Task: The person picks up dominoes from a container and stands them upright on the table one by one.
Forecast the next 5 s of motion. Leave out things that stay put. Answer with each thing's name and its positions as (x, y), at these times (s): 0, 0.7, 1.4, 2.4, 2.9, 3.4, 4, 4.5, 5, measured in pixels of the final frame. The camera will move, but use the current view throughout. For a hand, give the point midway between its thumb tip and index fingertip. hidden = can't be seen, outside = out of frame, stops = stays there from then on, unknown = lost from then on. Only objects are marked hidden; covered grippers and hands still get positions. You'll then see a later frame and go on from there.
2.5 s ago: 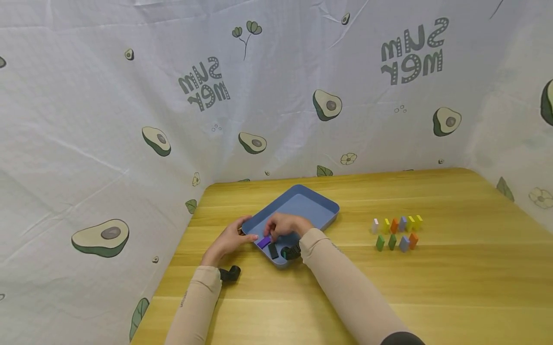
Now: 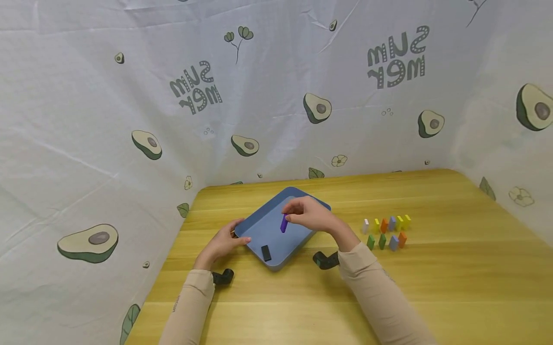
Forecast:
purple domino: (284, 224) (326, 227) (383, 217) (413, 230) (410, 237) stops
right hand: (294, 219) (336, 224) (397, 210) (425, 226) (424, 233) (421, 235) (423, 234) (424, 217) (376, 211)

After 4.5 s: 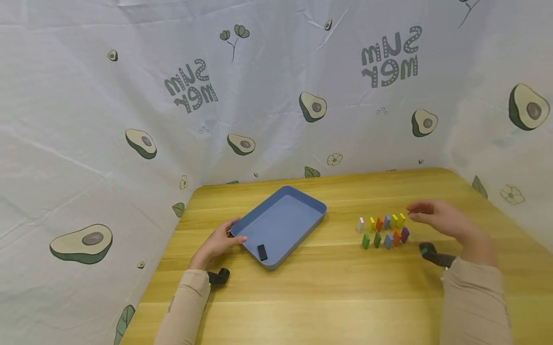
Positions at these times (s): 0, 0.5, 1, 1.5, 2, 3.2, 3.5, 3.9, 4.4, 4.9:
black domino: (263, 252) (263, 252) (263, 252) (263, 252) (263, 252) (262, 251) (262, 251) (261, 249) (261, 246) (263, 232)
right hand: (418, 214) (371, 209) (303, 222) (277, 228) (270, 234) (271, 247) (271, 249) (272, 247) (273, 243) (275, 230)

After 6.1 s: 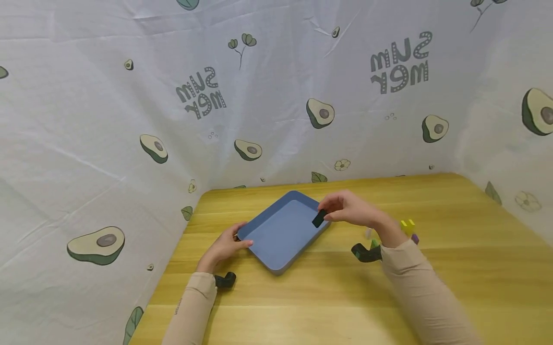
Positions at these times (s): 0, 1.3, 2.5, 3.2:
black domino: (319, 218) (427, 224) (421, 238) (421, 240)
right hand: (332, 217) (441, 224) (434, 239) (434, 241)

